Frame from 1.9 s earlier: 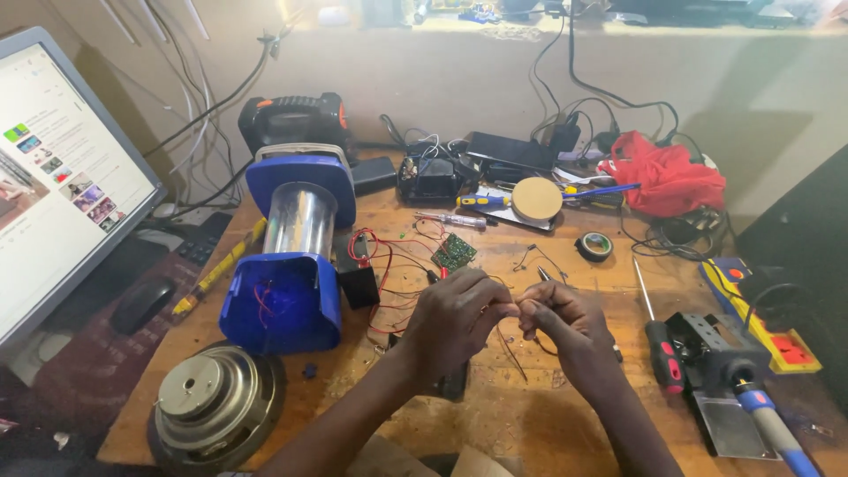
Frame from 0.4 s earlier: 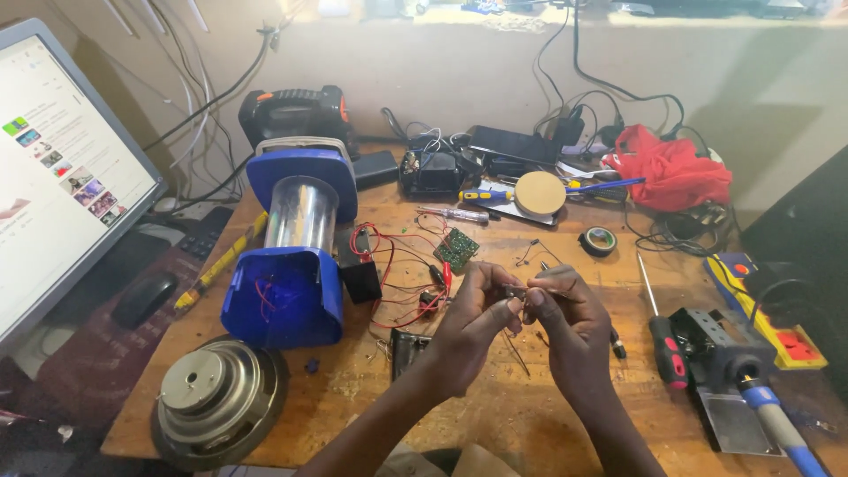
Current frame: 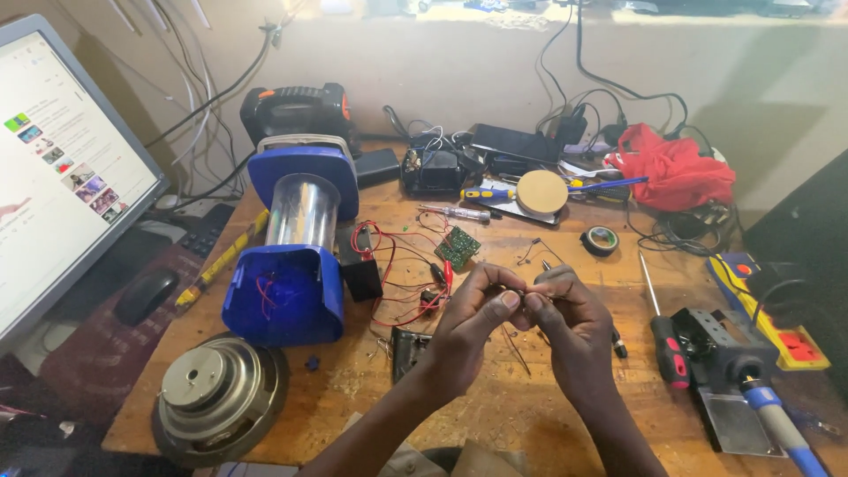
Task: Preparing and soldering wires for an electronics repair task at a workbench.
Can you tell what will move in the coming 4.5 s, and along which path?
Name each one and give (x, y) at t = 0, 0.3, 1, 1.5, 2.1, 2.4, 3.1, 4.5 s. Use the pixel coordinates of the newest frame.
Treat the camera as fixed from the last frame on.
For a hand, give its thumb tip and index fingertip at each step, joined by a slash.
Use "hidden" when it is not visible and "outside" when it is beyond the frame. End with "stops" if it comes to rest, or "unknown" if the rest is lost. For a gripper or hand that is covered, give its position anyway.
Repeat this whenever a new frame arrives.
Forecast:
small black rocker switch: (517, 301) (511, 312) (512, 321) (510, 317) (521, 303) (515, 304) (516, 303) (506, 356)
short brown wire: (525, 291) hidden hidden hidden (544, 339) (542, 331) (539, 315) (527, 360)
left hand: (512, 297)/(521, 290) (509, 301)/(509, 296) (512, 306)/(505, 300) (505, 298)/(499, 301) (514, 299)/(514, 296) (510, 291)/(505, 301) (532, 337)/(519, 282) (516, 330)/(510, 342)
right hand: (534, 298)/(529, 298) (524, 312)/(527, 315) (532, 317)/(522, 308) (529, 310)/(526, 316) (534, 309)/(528, 322) (529, 312)/(535, 319) (544, 306)/(545, 314) (527, 375)/(545, 373)

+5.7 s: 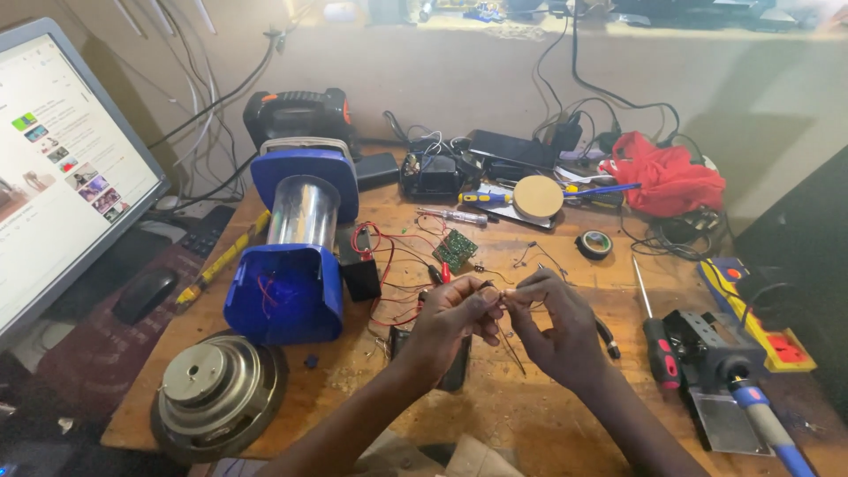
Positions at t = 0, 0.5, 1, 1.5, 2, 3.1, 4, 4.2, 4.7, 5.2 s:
small black rocker switch: (493, 297) (492, 286) (492, 293) (493, 298) (504, 310) (513, 290) (534, 277) (531, 276) (525, 280) (528, 283)
short brown wire: (505, 294) (516, 277) (522, 269) (510, 294) hidden (513, 307) (531, 301) stops
left hand: (492, 292)/(499, 300) (497, 296)/(499, 277) (498, 304)/(501, 279) (512, 327)/(500, 284) (508, 293)/(500, 296) (507, 319)/(510, 282) (519, 300)/(513, 296) (522, 313)/(515, 307) (508, 304)/(502, 320) (517, 300)/(507, 302)
right hand: (511, 300)/(510, 296) (529, 287)/(517, 289) (521, 286)/(519, 279) (516, 301)/(511, 289) (519, 309)/(520, 310) (529, 293)/(531, 305) stops

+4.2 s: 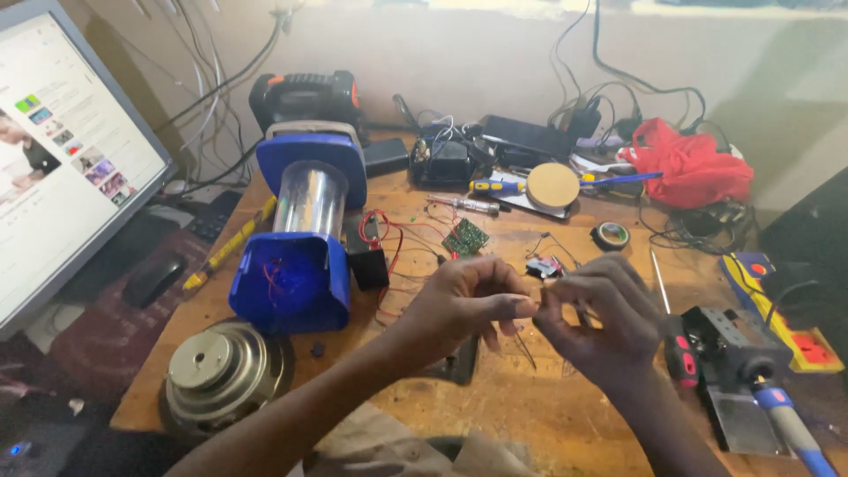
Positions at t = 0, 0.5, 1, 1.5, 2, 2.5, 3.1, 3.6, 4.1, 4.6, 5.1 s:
small black rocker switch: (543, 268) (537, 272) (539, 275) (517, 267) (526, 278) (525, 290) (519, 295) (514, 299) (531, 290) (529, 295) (528, 303)
short brown wire: (539, 294) (531, 296) (538, 297) (539, 266) hidden hidden hidden (559, 273) (574, 274) (585, 293) (584, 296)
left hand: (532, 307)/(525, 300) (517, 296)/(511, 313) (527, 292)/(516, 294) (527, 281)/(521, 256) (529, 288)/(534, 260) (518, 285)/(523, 278) (520, 284)/(521, 283) (514, 281)/(502, 265) (530, 300)/(520, 277) (527, 304)/(527, 287) (530, 298)/(523, 295)
right hand: (542, 282)/(546, 294) (543, 286)/(540, 296) (544, 284)/(546, 295) (542, 268)/(537, 265) (537, 279)/(538, 284) (541, 285)/(538, 297) (531, 310)/(529, 305) (534, 293)/(528, 266) (544, 280)/(537, 295) (550, 294)/(545, 310) (540, 299)/(538, 309)

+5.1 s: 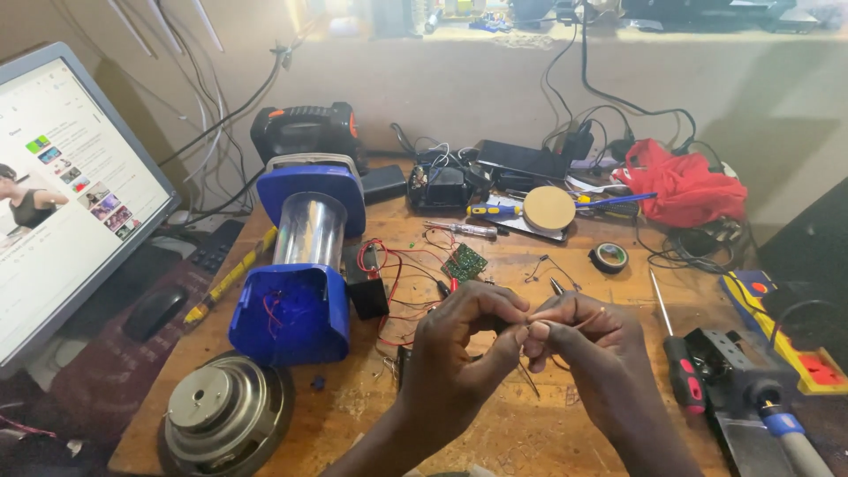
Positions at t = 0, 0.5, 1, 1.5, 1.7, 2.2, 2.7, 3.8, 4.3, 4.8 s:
small black rocker switch: (522, 334) (522, 341) (521, 341) (530, 348) (523, 344) hidden hidden (477, 266) stops
short brown wire: (578, 325) (580, 345) (578, 354) (582, 330) (582, 331) (586, 343) (606, 359) (485, 248) stops
red and black screwdriver: (676, 350) (676, 350) (676, 350) (676, 350) (676, 350) (676, 350) (676, 350) (676, 350) (661, 344) (640, 337)
left hand: (522, 330)/(515, 327) (520, 331)/(533, 323) (520, 325)/(528, 334) (518, 336)/(526, 337) (514, 334)/(521, 331) (527, 348)/(526, 344) (535, 364)/(537, 354) (471, 258)/(480, 248) (466, 261)/(477, 250) (464, 259)/(476, 248)
right hand: (534, 328)/(533, 338) (534, 344)/(535, 343) (541, 367)/(544, 343) (552, 341)/(541, 343) (545, 340)/(534, 340) (542, 346)/(535, 357) (553, 353)/(550, 362) (592, 300)/(588, 285) (652, 293)/(655, 285) (615, 283)/(624, 275)

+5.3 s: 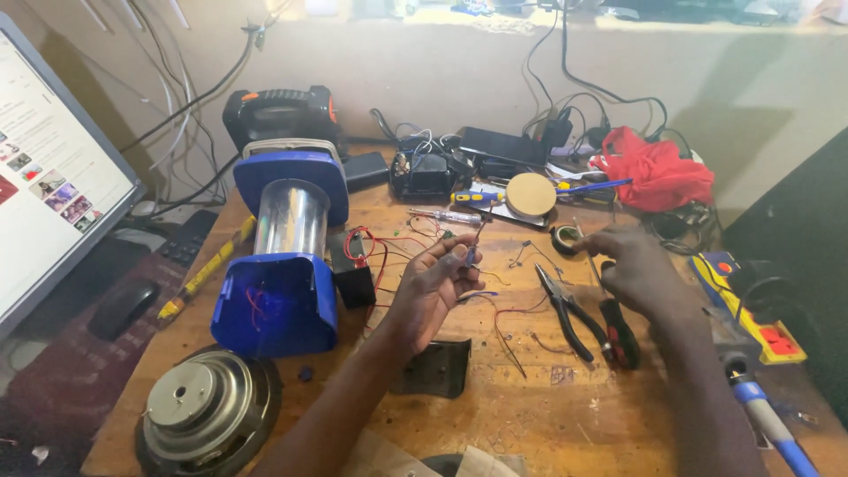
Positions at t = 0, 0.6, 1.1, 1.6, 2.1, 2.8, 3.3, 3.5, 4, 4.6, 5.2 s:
small black rocker switch: (470, 257) (471, 257) (473, 255) (479, 259) (477, 259) (479, 265) (480, 264) (474, 257) (477, 261) (478, 269) (479, 276)
short brown wire: (481, 228) (476, 230) (471, 222) (470, 225) (470, 227) (474, 227) (501, 244) (506, 236) (511, 238) (535, 258) (539, 278)
red and black screwdriver: (611, 310) (585, 289) (635, 238) (593, 329) (585, 336) (588, 342) (600, 302) (605, 309) (605, 315) (594, 301) (614, 290)
left hand: (463, 253)/(475, 237) (460, 253)/(470, 241) (463, 250)/(470, 237) (466, 251)/(470, 238) (466, 254)/(471, 243) (470, 261)/(474, 249) (475, 266)/(474, 251) (483, 267)/(475, 237) (485, 272)/(483, 247) (497, 281)/(487, 243) (500, 280)/(500, 259)
right hand: (622, 277)/(576, 250) (618, 212)/(620, 215) (531, 234)/(539, 235) (491, 261)/(509, 271) (487, 263)/(508, 275) (494, 272)/(515, 285) (494, 262)/(508, 260) (507, 267)/(520, 267) (511, 270)/(526, 275) (530, 272)/(529, 269) (537, 279)/(547, 267)

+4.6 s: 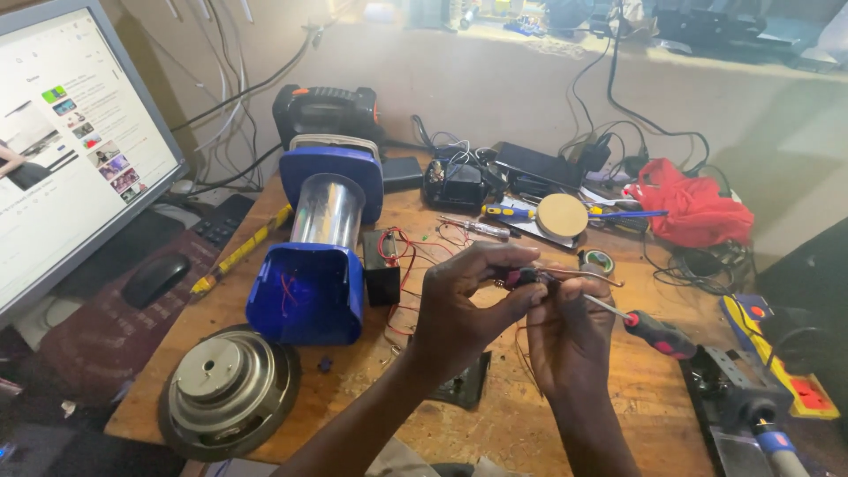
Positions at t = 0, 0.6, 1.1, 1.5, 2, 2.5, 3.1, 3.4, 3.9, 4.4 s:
small black rocker switch: (522, 278) (526, 285) (539, 284) (537, 274) (526, 279) (537, 282) (562, 300) (567, 304) (563, 314) (559, 324)
short brown wire: (582, 274) (588, 293) (602, 295) (589, 266) (578, 272) (564, 271) (566, 291) (575, 292) (570, 293) (570, 279)
red and black screwdriver: (639, 323) (663, 314) (664, 307) (672, 274) (619, 266) (573, 251) stops
left hand: (540, 292)/(534, 254) (546, 292)/(550, 270) (561, 303)/(549, 270) (548, 289)/(544, 245) (548, 289)/(542, 264) (554, 289)/(542, 276) (544, 285)/(541, 280) (540, 292)/(538, 289) (551, 305)/(533, 307) (543, 321)/(530, 317)
right hand: (570, 289)/(569, 285) (577, 296)/(590, 285) (592, 293)/(595, 287) (579, 272)/(585, 268) (632, 296)/(630, 303) (543, 312)/(542, 262) (548, 294)/(553, 267) (553, 297)/(554, 273) (564, 305)/(550, 275) (562, 298)/(555, 301)

